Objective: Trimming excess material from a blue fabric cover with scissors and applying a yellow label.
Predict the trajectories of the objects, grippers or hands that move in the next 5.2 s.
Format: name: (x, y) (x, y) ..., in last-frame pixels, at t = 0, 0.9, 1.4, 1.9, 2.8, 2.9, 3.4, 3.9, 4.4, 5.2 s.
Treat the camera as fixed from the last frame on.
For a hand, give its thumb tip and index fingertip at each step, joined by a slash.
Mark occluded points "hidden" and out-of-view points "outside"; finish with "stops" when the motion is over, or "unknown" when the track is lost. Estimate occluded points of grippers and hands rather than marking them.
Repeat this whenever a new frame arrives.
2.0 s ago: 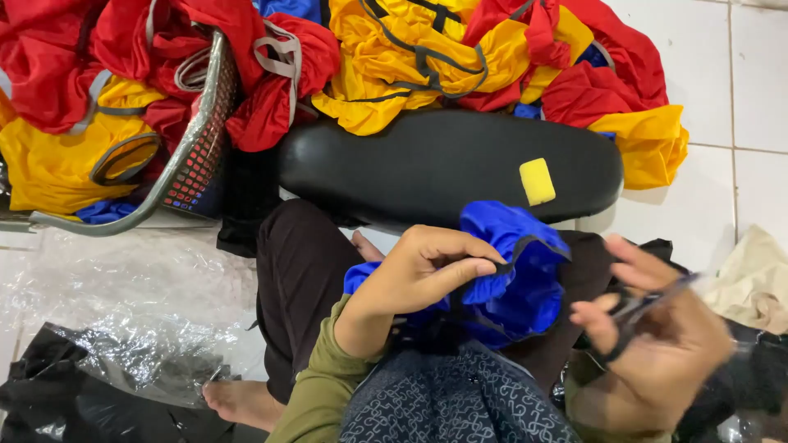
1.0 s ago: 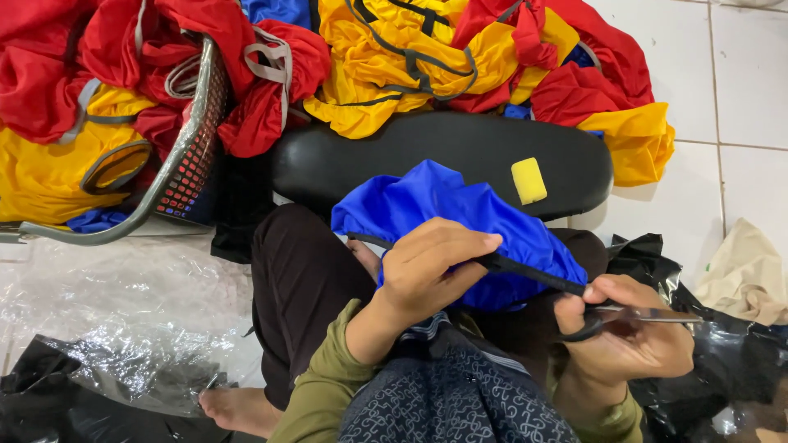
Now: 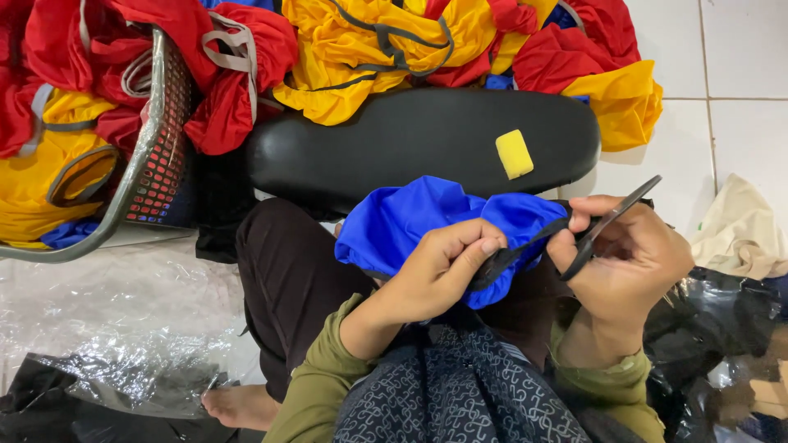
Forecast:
blue fabric seat cover: (449, 209) (438, 205) (434, 209) (430, 203) (405, 201) (406, 201) (410, 202) (409, 201) (414, 214) (481, 218)
black-handled scissors: (603, 224) (588, 247) (577, 253) (563, 289) (542, 259) (542, 258) (534, 251) (553, 253) (551, 273) (711, 268)
left hand: (493, 238)/(498, 261) (487, 249)/(478, 266) (487, 247)/(496, 258) (476, 234)/(466, 259) (467, 223)/(445, 252) (470, 224)/(447, 252) (476, 227)/(463, 252) (474, 229)/(460, 254) (481, 275)/(515, 262) (395, 228)/(402, 235)
right hand: (574, 223)/(580, 200) (558, 254)/(560, 229) (539, 260)/(545, 240) (506, 298)/(557, 246) (559, 268)/(569, 249) (558, 260)/(569, 248) (547, 240)/(564, 247) (574, 257)/(581, 242) (517, 261)/(527, 252) (641, 239)/(674, 267)

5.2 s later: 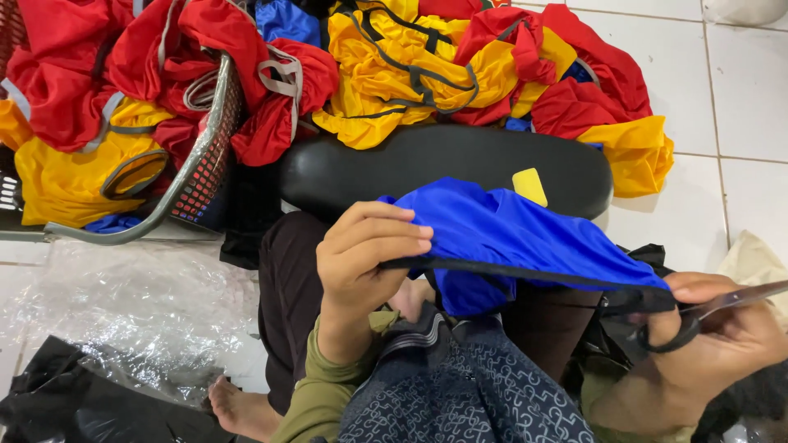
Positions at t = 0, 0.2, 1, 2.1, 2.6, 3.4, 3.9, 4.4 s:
blue fabric seat cover: (499, 240) (480, 247) (489, 241) (508, 279) (579, 214) (579, 240) (483, 207) (435, 205)
black-handled scissors: (714, 305) (609, 290) (653, 288) (592, 283) (672, 272) (761, 260) (666, 250) (580, 252)
left hand: (422, 238)/(428, 245) (449, 263)/(454, 264) (428, 229)/(437, 226) (487, 248)/(507, 244) (426, 221)/(426, 205) (485, 275)/(496, 291) (505, 248)/(508, 228) (496, 243)/(502, 214)
right hand: (648, 274)/(679, 302) (591, 307)/(601, 276) (603, 278)/(620, 273) (543, 282)/(554, 267) unknown

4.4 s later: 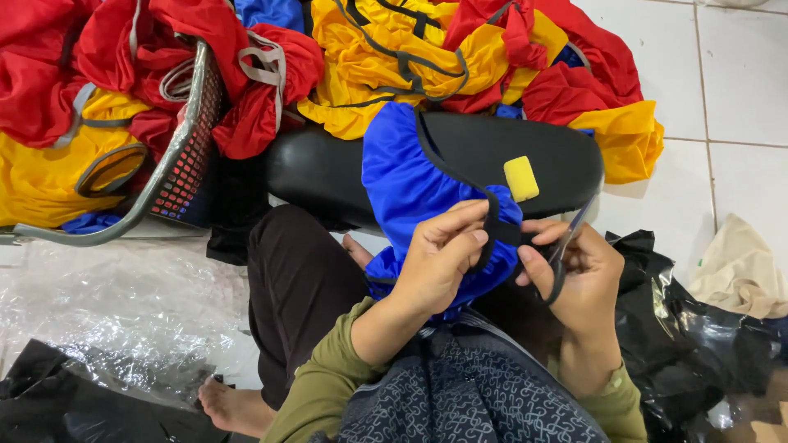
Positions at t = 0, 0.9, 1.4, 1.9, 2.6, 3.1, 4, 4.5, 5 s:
blue fabric seat cover: (421, 197) (430, 204) (431, 203) (425, 204) (473, 229) (500, 255) (492, 236) (494, 238) (552, 188)
black-handled scissors: (568, 242) (551, 302) (518, 272) (517, 270) (550, 303) (655, 299) (622, 252) (717, 215) (723, 149)
left hand: (484, 235)/(489, 205) (496, 240)/(503, 213) (493, 242)/(504, 212) (496, 243)/(501, 211) (519, 314)/(531, 307) (475, 240)/(487, 241) (432, 218)/(460, 206) (385, 209)/(399, 193) (389, 214)/(436, 212)
right hand: (518, 247)/(536, 244) (491, 319)/(557, 288) (484, 279)/(536, 280) (490, 270)/(536, 282) (507, 320)/(523, 287) (588, 273)/(618, 275) (578, 249)/(587, 239) (666, 205)/(682, 206) (737, 103)/(744, 99)

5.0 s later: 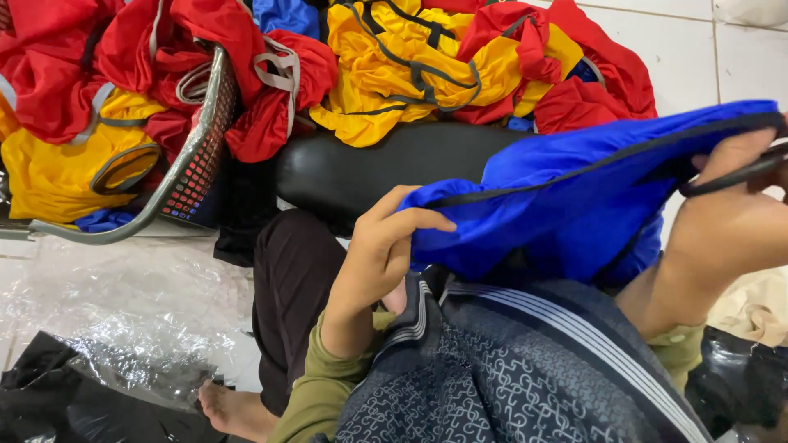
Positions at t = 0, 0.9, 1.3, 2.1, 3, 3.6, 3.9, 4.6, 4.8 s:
blue fabric seat cover: (566, 203) (426, 134) (422, 131) (426, 134) (461, 140) (449, 115) (434, 78) (439, 152) (437, 161)
yellow sponge: (530, 188) (530, 188) (530, 188) (550, 170) (546, 192) (584, 127) (608, 168) (591, 216) (591, 229)
left hand: (401, 222)/(448, 222) (362, 160)/(350, 143) (411, 183)/(404, 158) (306, 185)/(311, 164) (339, 116)/(348, 110) (282, 50)/(277, 42) (214, 74)/(205, 58) (268, 164)/(278, 157) (263, 164)/(268, 154)
right hand: (761, 126)/(768, 123) (601, 267)/(634, 285) (590, 290)/(592, 287) (548, 200)/(562, 188) (539, 194)/(538, 174) (618, 134)/(592, 135) (641, 153)/(618, 132) (587, 198)/(579, 207) (596, 215)/(594, 221)

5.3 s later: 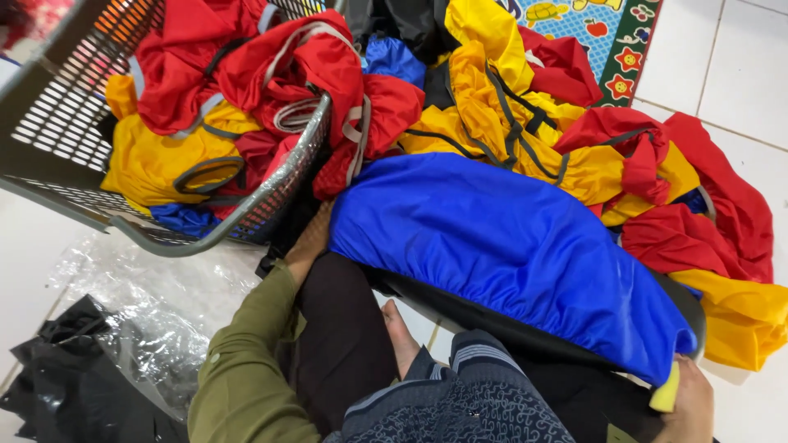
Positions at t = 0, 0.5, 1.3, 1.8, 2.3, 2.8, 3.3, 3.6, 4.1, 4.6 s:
blue fabric seat cover: (499, 252) (502, 249) (532, 263) (499, 249) (514, 240) (508, 248) (547, 306) (523, 322) (500, 268) (503, 257)
yellow sponge: (665, 390) (648, 386) (667, 375) (640, 381) (647, 373) (645, 391) outside (508, 363) (612, 316) (662, 298)
left hand: (328, 213)/(325, 200) (345, 211)/(344, 198) (543, 264)/(551, 247) (673, 353)/(696, 334) (754, 315)/(700, 285) (687, 283)/(652, 257) (488, 368)/(515, 335) (469, 369)/(472, 360) (460, 347)/(452, 345) (471, 303)/(469, 268)
right hand: (657, 364)/(662, 355) (663, 352)/(662, 354) (697, 343)/(682, 351) (694, 388)/(680, 397) (672, 387)/(658, 392) (654, 359)/(641, 362) outside (512, 368)/(527, 346) (599, 315)/(629, 304) (650, 296)/(679, 284)

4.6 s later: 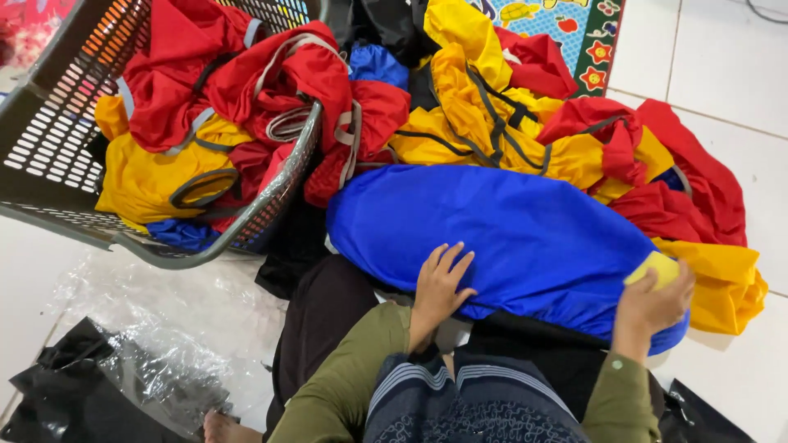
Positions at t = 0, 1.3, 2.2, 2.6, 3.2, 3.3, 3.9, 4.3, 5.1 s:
yellow sponge: (654, 272) (451, 266) (498, 183) (476, 179) (430, 178) (384, 219) (441, 260) (608, 259) (491, 274)
left hand: (477, 292)/(472, 257) (473, 309)/(429, 237) (475, 308)/(422, 239) (476, 308)/(423, 238) (472, 310)/(425, 239) (471, 310)/(426, 241) (475, 306)/(429, 239) (473, 306)/(426, 235) (469, 302)/(427, 232)
right hand: (642, 271)/(668, 258) (455, 262)/(462, 250) (484, 185)/(493, 172) (466, 178)/(474, 169) (416, 182)/(423, 167) (379, 221)/(379, 202) (440, 257)/(443, 240) (590, 254)/(621, 248) (489, 282)/(500, 258)

